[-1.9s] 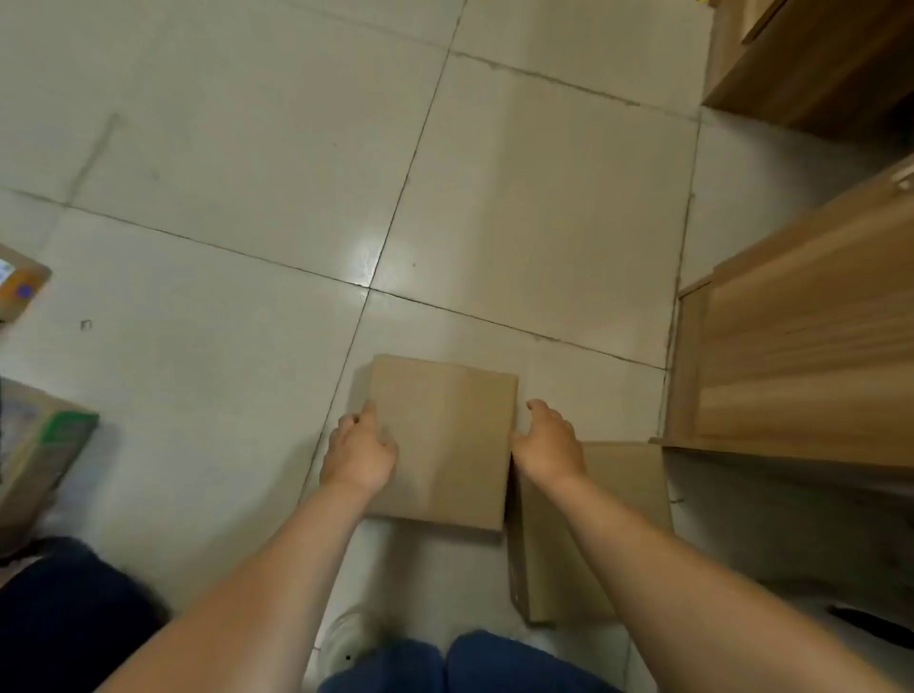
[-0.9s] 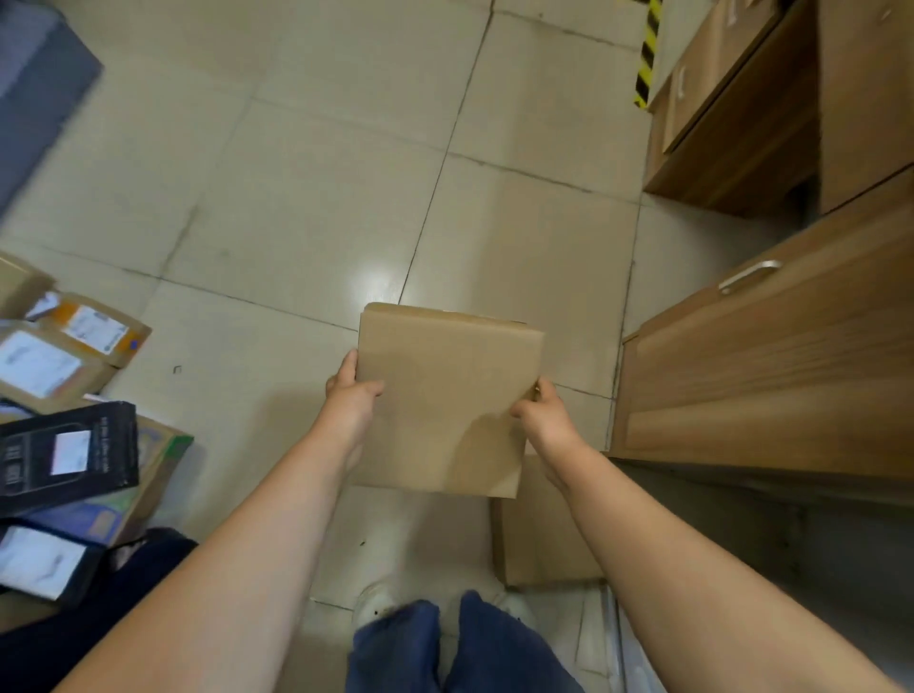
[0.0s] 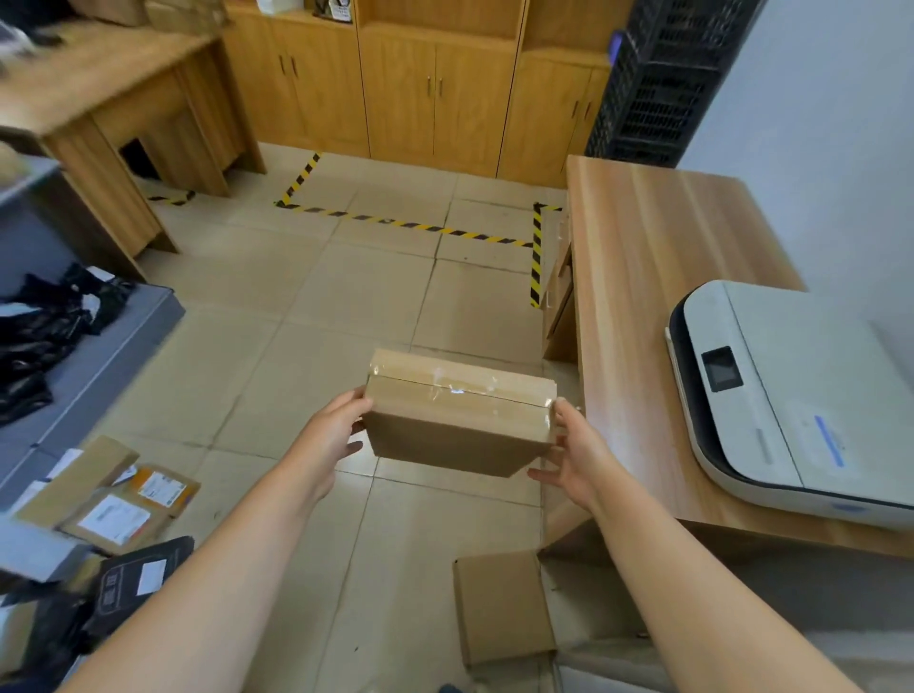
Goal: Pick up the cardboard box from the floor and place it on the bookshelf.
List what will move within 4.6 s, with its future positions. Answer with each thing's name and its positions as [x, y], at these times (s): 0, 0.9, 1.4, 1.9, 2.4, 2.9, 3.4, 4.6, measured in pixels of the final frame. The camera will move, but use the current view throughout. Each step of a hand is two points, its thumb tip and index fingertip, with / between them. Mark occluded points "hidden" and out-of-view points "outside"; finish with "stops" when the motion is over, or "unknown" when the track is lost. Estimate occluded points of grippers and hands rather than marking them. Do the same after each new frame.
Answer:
cardboard box with intact red sticker: [460, 413] [478, 378] [494, 345] [497, 404] [518, 454] [479, 375] [437, 234] [413, 58]
left hand: [368, 399]/[376, 387] [394, 412]/[388, 392] [406, 415]/[402, 383] [473, 356]/[476, 264] [478, 408]/[475, 355] [412, 370]/[405, 366] [380, 241]/[385, 252] [372, 62]/[371, 68]
right hand: [548, 404]/[535, 414] [553, 457]/[567, 396] [577, 398]/[583, 373] [555, 364]/[551, 302] [557, 374]/[522, 322] [575, 325]/[591, 307] [495, 249]/[500, 249] [448, 73]/[461, 70]

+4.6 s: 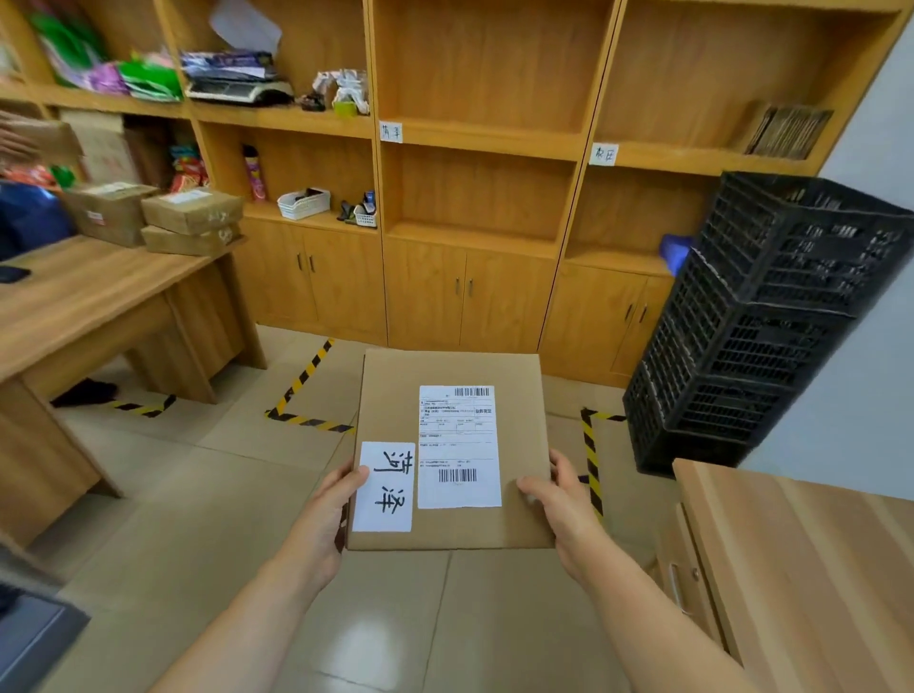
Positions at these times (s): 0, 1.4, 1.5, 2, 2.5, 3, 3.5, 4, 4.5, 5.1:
cardboard box with intact red sticker: [450, 449] [429, 206] [428, 197] [408, 160] [400, 126] [408, 90] [410, 95] [411, 103] [412, 103] [406, 96]
left hand: [367, 469]/[369, 460] [394, 217]/[392, 205] [395, 209]/[392, 194] [384, 174]/[377, 146] [382, 145]/[375, 121] [393, 112]/[386, 85] [397, 104]/[396, 90] [397, 108]/[399, 91] [396, 106]/[398, 89] [398, 112]/[402, 104]
right hand: [517, 479]/[536, 448] [456, 222]/[463, 203] [454, 211]/[462, 191] [431, 175]/[441, 158] [419, 141]/[427, 118] [421, 109]/[425, 89] [413, 104]/[419, 92] [418, 107]/[423, 96] stops

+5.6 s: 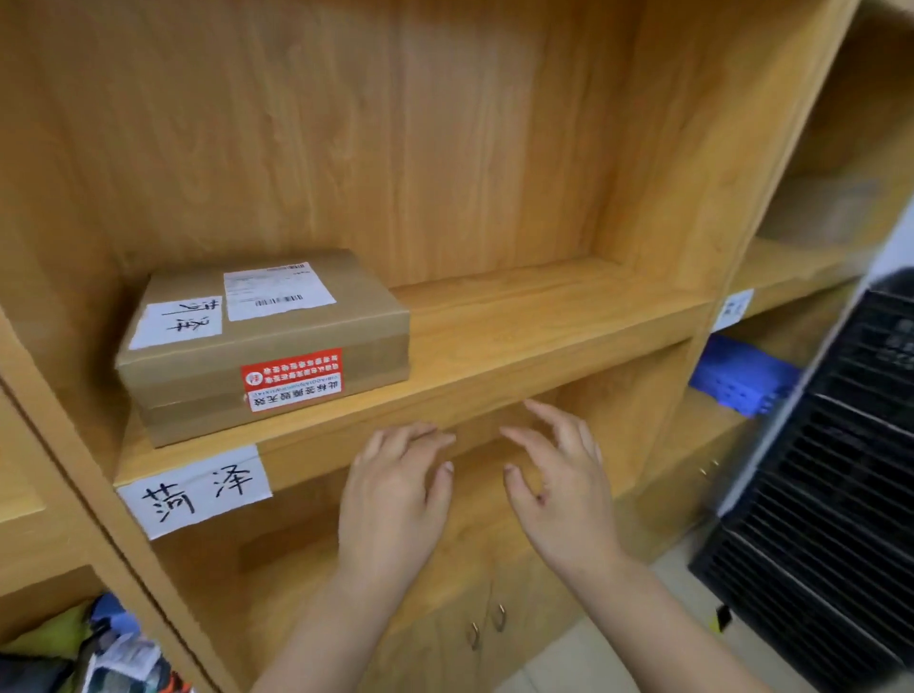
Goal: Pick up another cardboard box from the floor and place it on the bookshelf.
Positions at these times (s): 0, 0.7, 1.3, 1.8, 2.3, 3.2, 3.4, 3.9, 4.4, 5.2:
left hand: [442, 469]/[451, 442] outside unknown
right hand: [510, 468]/[501, 434] outside unknown

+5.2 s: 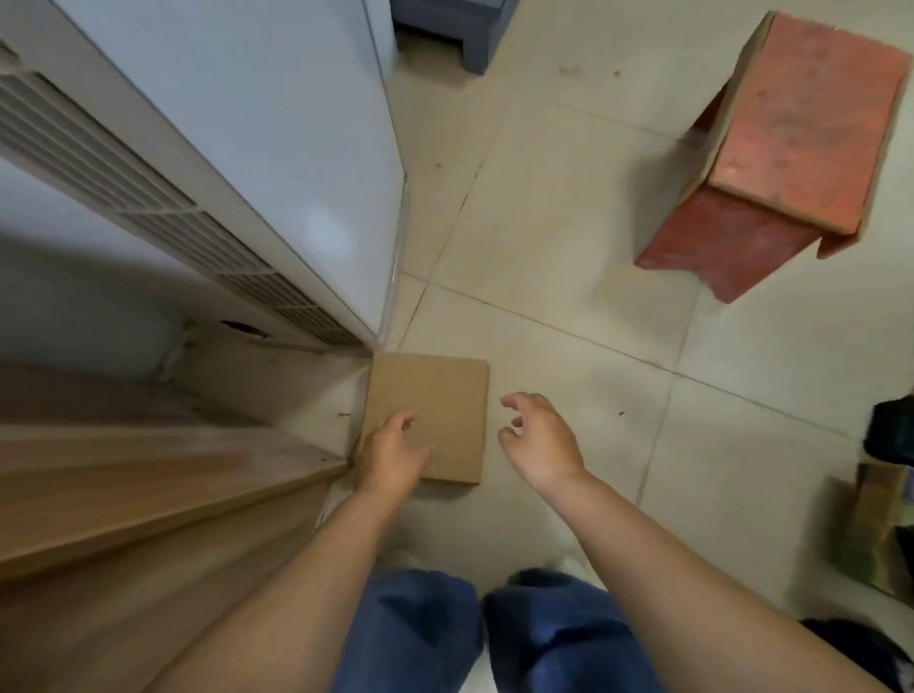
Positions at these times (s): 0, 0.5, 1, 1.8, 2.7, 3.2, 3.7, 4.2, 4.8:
cardboard box with torn sticker: [426, 417] [425, 419] [448, 412] [679, 281] hidden hidden hidden hidden hidden
left hand: [430, 449]/[413, 416] [397, 419]/[375, 385] [425, 398]/[396, 382] [586, 221]/[553, 151] unknown
right hand: [504, 428]/[500, 400] [479, 418]/[484, 388] [479, 410]/[510, 383] outside unknown

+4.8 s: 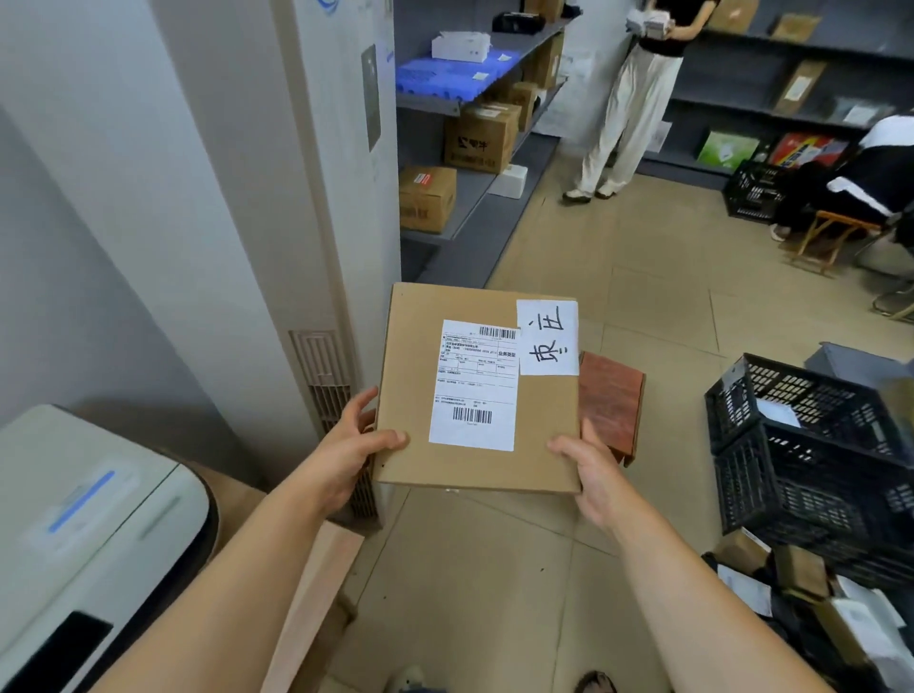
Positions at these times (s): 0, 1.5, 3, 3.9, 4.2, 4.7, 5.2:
cardboard box with torn sticker: [481, 387] outside hidden hidden hidden hidden hidden
right hand: [545, 446]/[547, 409] outside unknown

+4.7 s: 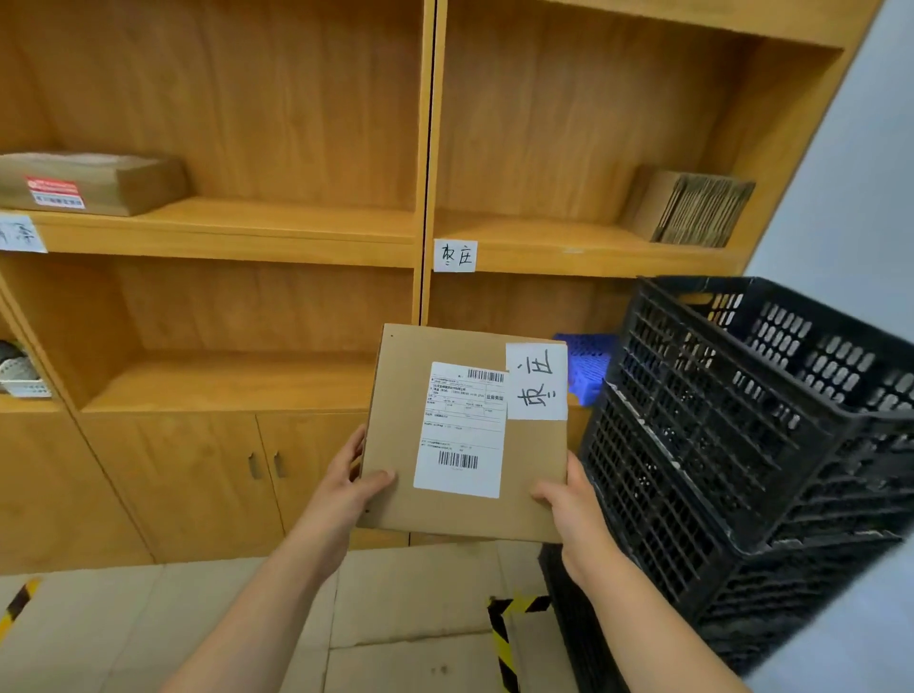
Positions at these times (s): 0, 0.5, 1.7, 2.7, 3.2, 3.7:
cardboard box with torn sticker: [466, 433] [502, 332] [518, 181] [506, 197] [500, 196] [495, 196]
left hand: [391, 470]/[368, 423] [448, 356]/[431, 325] [500, 220]/[470, 176] [480, 204]/[490, 189] [483, 208]/[485, 192] [477, 217]/[481, 188]
right hand: [531, 490]/[536, 444] [547, 373]/[550, 343] [554, 211]/[569, 184] [537, 197]/[529, 195] [519, 207]/[523, 191] [524, 210]/[537, 184]

